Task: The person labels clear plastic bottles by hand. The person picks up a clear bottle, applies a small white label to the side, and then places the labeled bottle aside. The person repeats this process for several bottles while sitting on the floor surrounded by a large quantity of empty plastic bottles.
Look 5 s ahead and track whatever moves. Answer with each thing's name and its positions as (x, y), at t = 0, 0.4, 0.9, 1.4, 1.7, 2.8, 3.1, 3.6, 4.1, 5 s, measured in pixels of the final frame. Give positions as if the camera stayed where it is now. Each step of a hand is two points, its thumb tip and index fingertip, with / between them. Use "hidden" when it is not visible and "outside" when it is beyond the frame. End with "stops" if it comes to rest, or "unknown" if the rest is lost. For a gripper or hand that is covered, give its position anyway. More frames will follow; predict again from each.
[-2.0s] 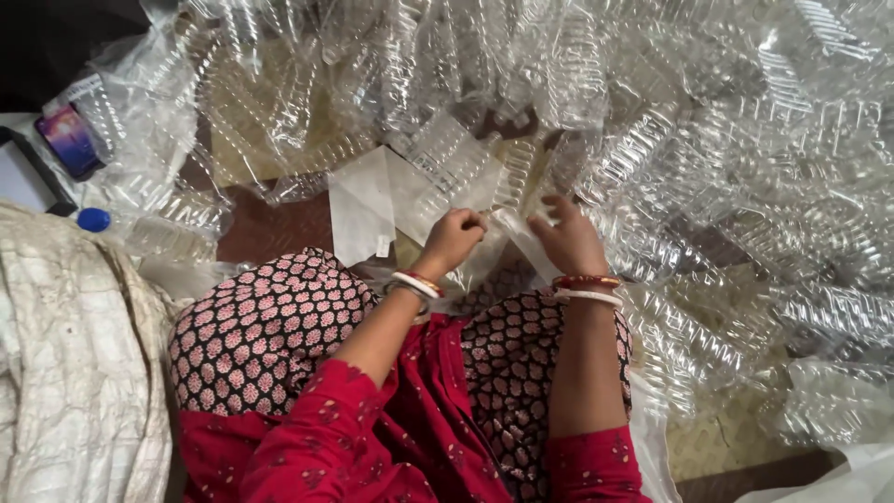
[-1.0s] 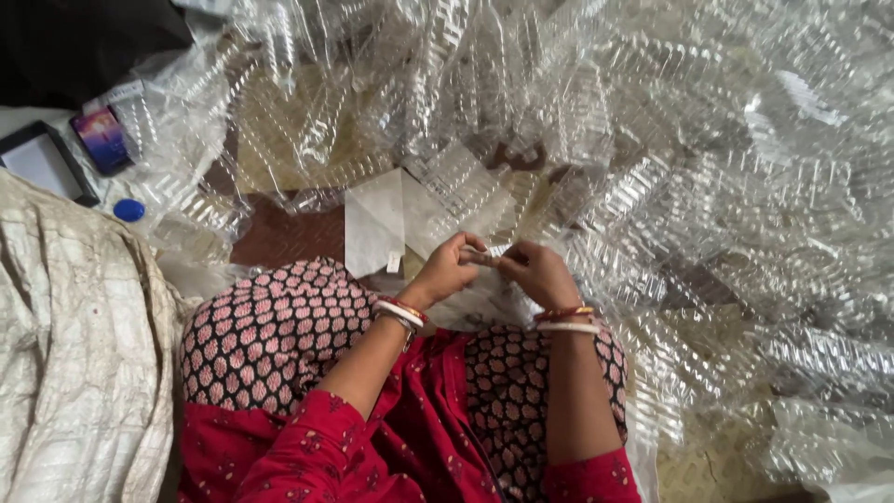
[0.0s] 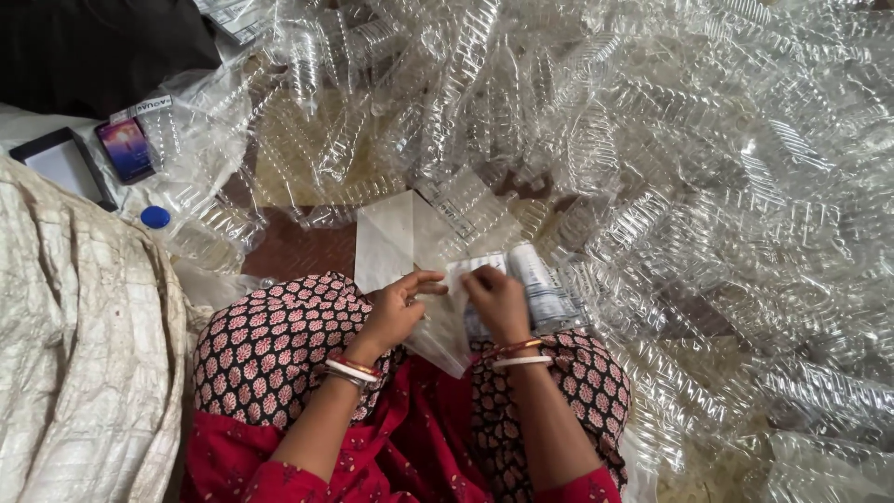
clear plastic bottle: (472, 212) (472, 212) (472, 212) (472, 212) (469, 209) (472, 246) (485, 243) (481, 237) (450, 252) hidden
small white printed label: (461, 282) (545, 271) (463, 270) (570, 253) (569, 240) (486, 277) (495, 282) (494, 270) (467, 260) hidden
clear sheet of labels: (489, 300) (492, 304) (526, 277) (526, 277) (526, 277) (526, 277) (526, 277) (526, 277) (526, 277) (511, 301)
left hand: (422, 307)/(441, 274) (439, 306)/(438, 275) (453, 271)/(451, 237) (473, 240)/(468, 219) (479, 246)/(469, 217) (468, 289)/(445, 236) (474, 295)/(451, 235) (464, 290)/(456, 234) (422, 272)/(417, 236) (485, 276)/(471, 256)
right hand: (468, 276)/(469, 279) (560, 249)/(556, 255) (472, 282)/(474, 253) (572, 259)/(569, 259) (578, 246)/(575, 244) (496, 273)/(492, 278) (491, 278)/(499, 291) (467, 304)/(481, 262) (546, 251)/(532, 243) (575, 254)/(569, 246)

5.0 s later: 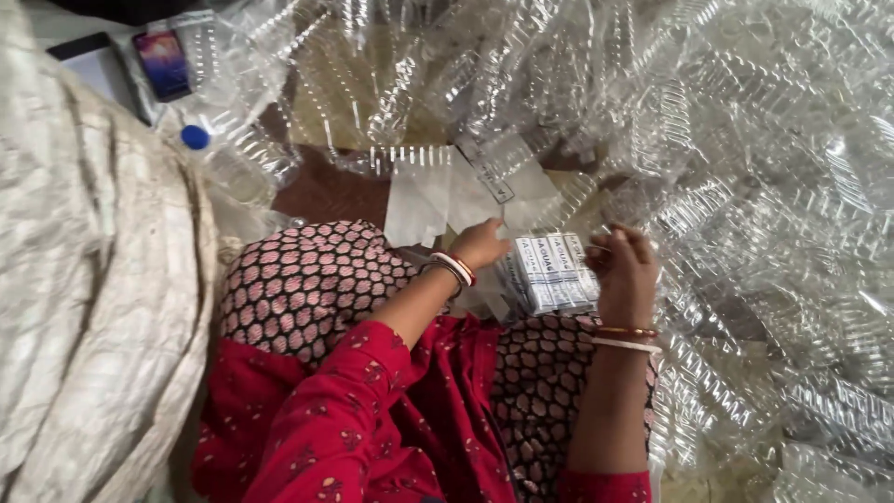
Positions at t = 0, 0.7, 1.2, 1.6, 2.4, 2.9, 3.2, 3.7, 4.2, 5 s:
small white printed label: hidden hidden hidden hidden hidden (585, 250) (542, 270) (499, 252) (498, 268) (510, 264)
clear sheet of labels: (538, 275) (522, 288) (506, 293) (486, 291) (500, 293) (499, 279) (529, 285) stops
left hand: (509, 245)/(496, 222) (466, 269)/(480, 227) (462, 261)/(471, 239) (457, 277)/(451, 250) (465, 267)/(477, 260) (442, 272)/(447, 251) (509, 269)/(500, 220) (465, 220)/(451, 170) (472, 227)/(469, 186) (390, 163)/(351, 181)
right hand: (618, 233)/(611, 224) (482, 278)/(489, 263) (487, 275)/(490, 265) (528, 254)/(532, 247) (483, 262)/(486, 261) (615, 229)/(609, 234) (540, 239)/(544, 239) (519, 257)/(518, 252) (503, 254)/(503, 250) (519, 252)/(516, 250)

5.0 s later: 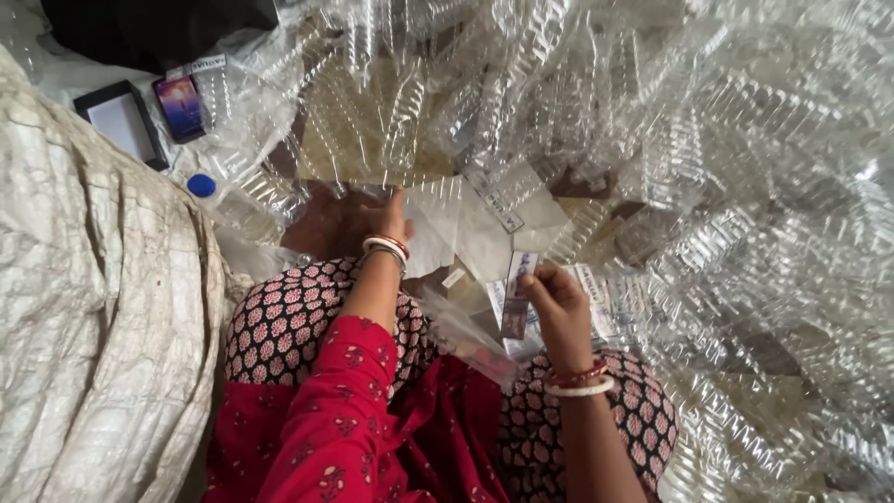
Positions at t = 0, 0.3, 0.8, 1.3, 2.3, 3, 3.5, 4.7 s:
clear plastic bottle: (405, 196) (399, 202) (432, 249) (462, 293) (473, 295) (464, 313) (462, 299) (534, 280)
small white printed label: (518, 293) (515, 295) (517, 299) (557, 300) (502, 323) (496, 349) (482, 336) (536, 308)
left hand: (401, 189)/(364, 207) (401, 166)/(374, 199) (415, 222)/(387, 176) (426, 264)/(451, 216) (432, 285)/(469, 229) (437, 319)/(473, 242) (415, 290)/(470, 236) (516, 354)/(495, 276)
right hand: (526, 281)/(524, 279) (525, 283)/(521, 282) (526, 282)/(523, 279) (568, 287)/(561, 291) (506, 304)/(501, 309) (486, 330)/(499, 339) (479, 371)/(494, 341) (610, 271)/(593, 241)

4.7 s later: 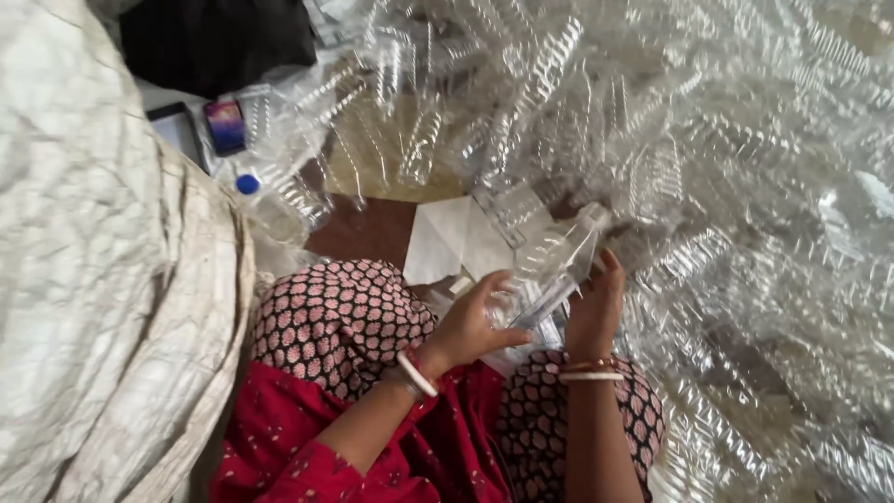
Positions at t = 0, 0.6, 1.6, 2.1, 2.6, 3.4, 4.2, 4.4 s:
clear plastic bottle: (548, 274) (465, 452) (421, 462) (438, 463) (166, 9) hidden hidden hidden
small white printed label: (548, 303) (466, 473) (429, 479) (446, 485) hidden hidden hidden hidden
left hand: (529, 340)/(511, 272) (432, 409)/(422, 393) (413, 408)/(384, 407) (439, 414)/(405, 415) (125, 62)/(184, 5) (507, 282)/(492, 292) (502, 300)/(504, 297) (498, 304)/(497, 302)
right hand: (616, 271)/(601, 248) (600, 268)/(587, 266) (592, 273)/(587, 275) (586, 276)/(581, 275) (577, 281)/(573, 280) (534, 296)/(533, 291) (507, 295)/(511, 289) (505, 298)/(511, 292)

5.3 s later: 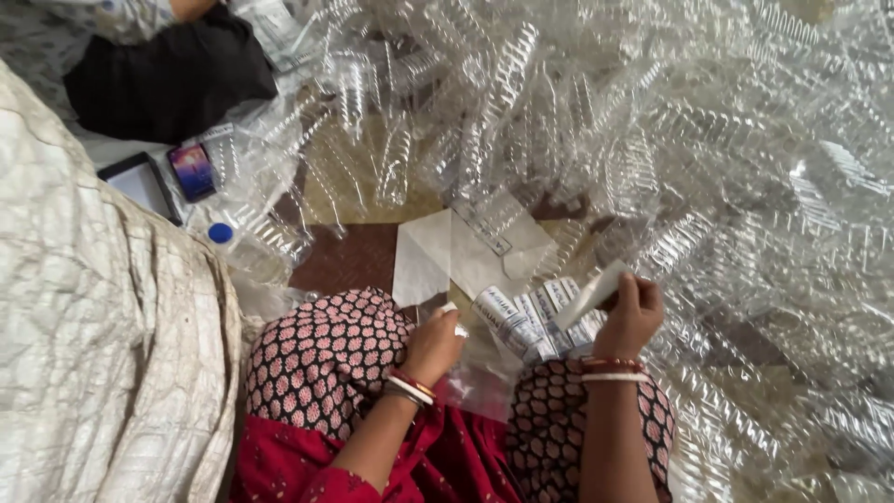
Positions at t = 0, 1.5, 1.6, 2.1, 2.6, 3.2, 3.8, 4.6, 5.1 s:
clear plastic bottle: hidden hidden hidden (533, 142) (547, 172) (526, 220) (386, 270) stops
small white printed label: (590, 296) (582, 261) (575, 261) (577, 259) (583, 260) (592, 249) (572, 258) (557, 267) (559, 271)
left hand: (463, 333)/(458, 308) (510, 323)/(493, 268) (506, 301)/(486, 250) (537, 188)/(511, 152) (540, 206)/(505, 172) (541, 218)/(487, 214) (386, 272)/(353, 251) stops
right hand: (621, 274)/(618, 277) (581, 272)/(576, 271) (576, 273)/(570, 273) (576, 271)/(571, 270) (585, 270)/(577, 271) (593, 262)/(587, 262) (574, 269)/(571, 269) (561, 277)/(557, 281) (562, 281)/(558, 281)

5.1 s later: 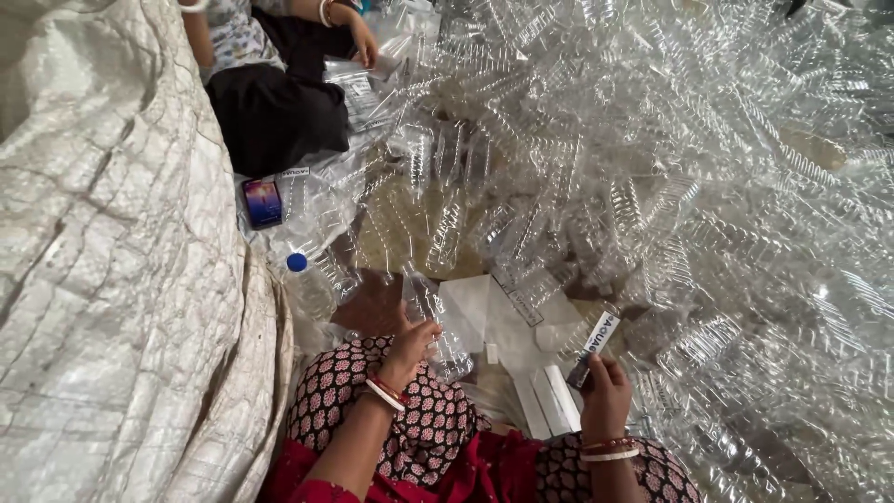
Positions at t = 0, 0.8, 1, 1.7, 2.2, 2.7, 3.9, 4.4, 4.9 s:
clear plastic bottle: (437, 324) (438, 323) (445, 321) (440, 320) (439, 326) (439, 321) (456, 331) (473, 327) (489, 332)
small white printed label: (594, 348) (588, 343) (584, 342) (555, 340) (571, 344) (542, 358) (506, 369) (494, 355) (493, 358)
left hand: (438, 323)/(400, 300) (434, 316)/(393, 300) (441, 320)/(402, 299) (440, 322)/(403, 294) (440, 324)/(401, 299) (440, 324)/(405, 297) (455, 320)/(439, 294) (472, 327)/(454, 292) (485, 335)/(470, 294)
right hand: (596, 358)/(592, 357) (587, 350)/(584, 350) (587, 355)/(582, 354) (561, 349)/(555, 349) (574, 351)/(569, 353) (551, 367)/(545, 367) (516, 378)/(512, 382) (504, 366)/(500, 368) (502, 367)/(501, 372)

